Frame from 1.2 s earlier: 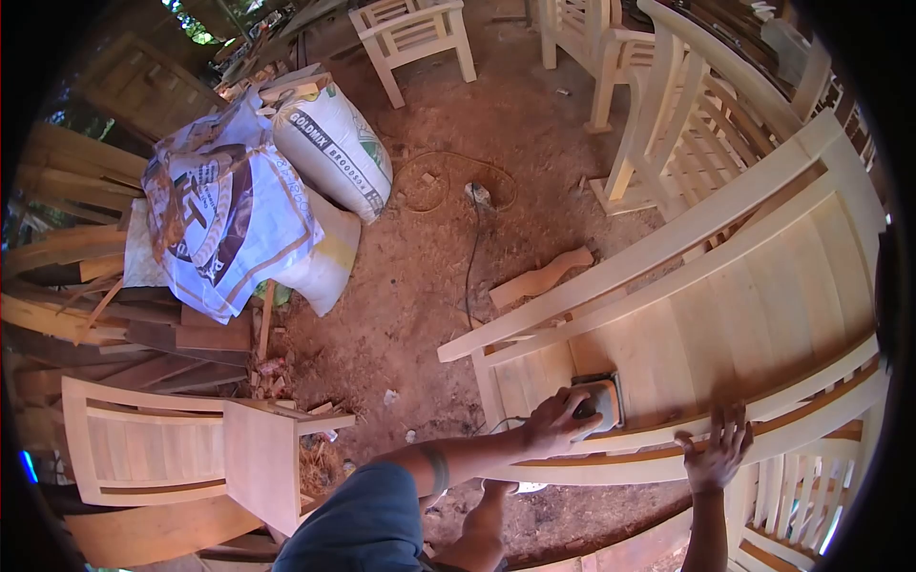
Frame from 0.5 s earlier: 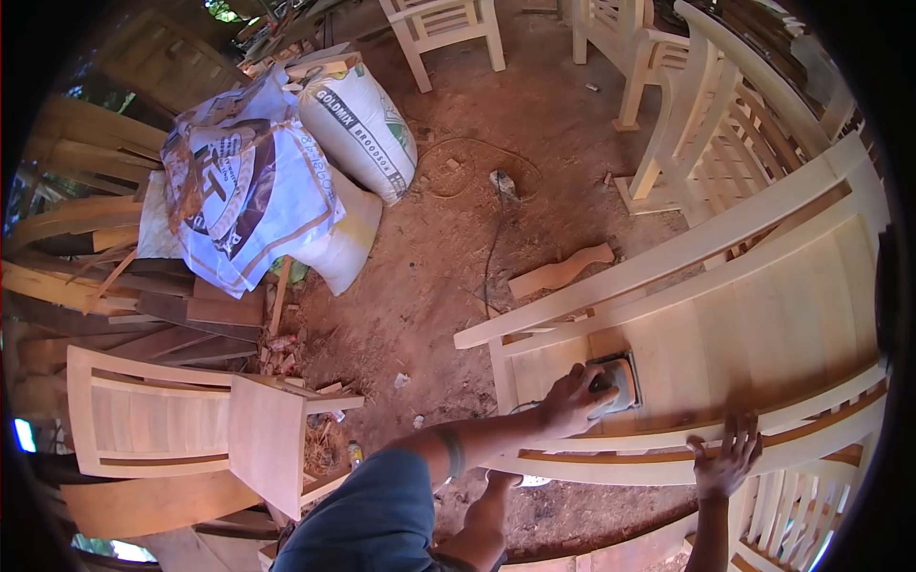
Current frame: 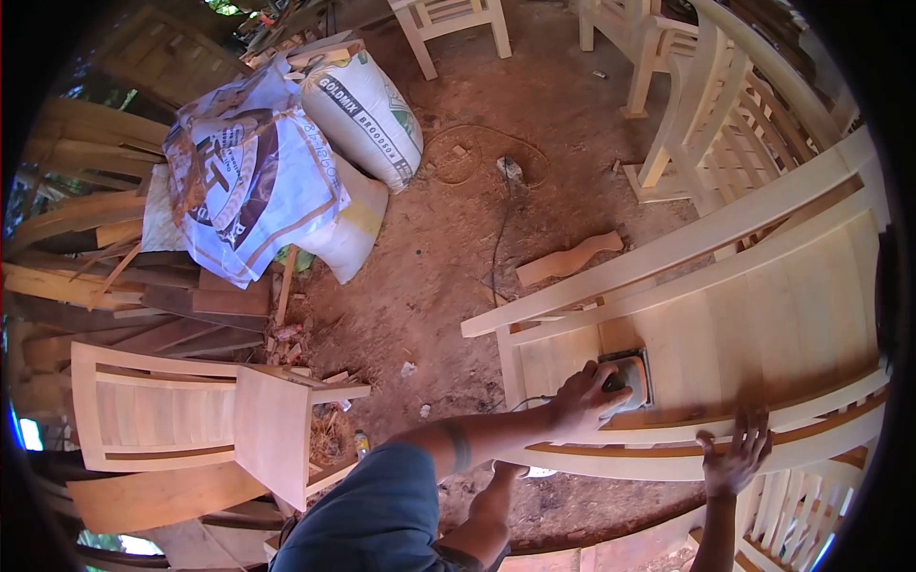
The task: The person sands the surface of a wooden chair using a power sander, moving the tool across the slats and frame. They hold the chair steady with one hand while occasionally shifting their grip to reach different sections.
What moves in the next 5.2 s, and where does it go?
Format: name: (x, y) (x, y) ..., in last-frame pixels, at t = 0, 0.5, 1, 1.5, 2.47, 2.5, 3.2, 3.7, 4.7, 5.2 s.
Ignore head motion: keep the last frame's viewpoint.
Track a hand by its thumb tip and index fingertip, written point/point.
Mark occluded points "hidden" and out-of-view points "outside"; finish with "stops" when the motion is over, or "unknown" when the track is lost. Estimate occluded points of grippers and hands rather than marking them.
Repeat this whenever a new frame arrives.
grey and orange power sander: (624, 383) (627, 386) (646, 376) (640, 376) (627, 375) (624, 377) (607, 395) (621, 396) (634, 352) (617, 357)
left hand: (605, 413)/(626, 393) (611, 417)/(633, 394) (617, 409)/(654, 373) (621, 413)/(641, 361) (604, 403)/(629, 373) (603, 403)/(628, 373) (584, 413)/(611, 389) (596, 418)/(625, 394) (613, 369)/(640, 338) (593, 376)/(616, 343)

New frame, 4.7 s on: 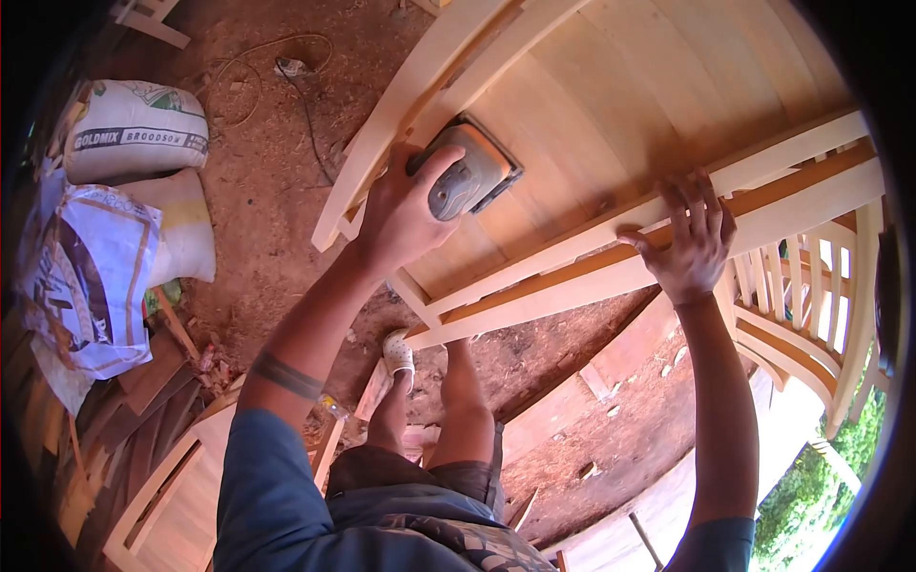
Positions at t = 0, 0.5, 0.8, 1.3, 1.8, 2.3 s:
grey and orange power sander: (465, 170) (451, 186) (446, 225) (452, 237) (456, 252) (464, 254)
left hand: (452, 204)/(459, 150) (437, 223)/(435, 172) (437, 260)/(429, 217) (442, 271)/(443, 229) (448, 287)/(456, 252) (455, 288)/(466, 250)

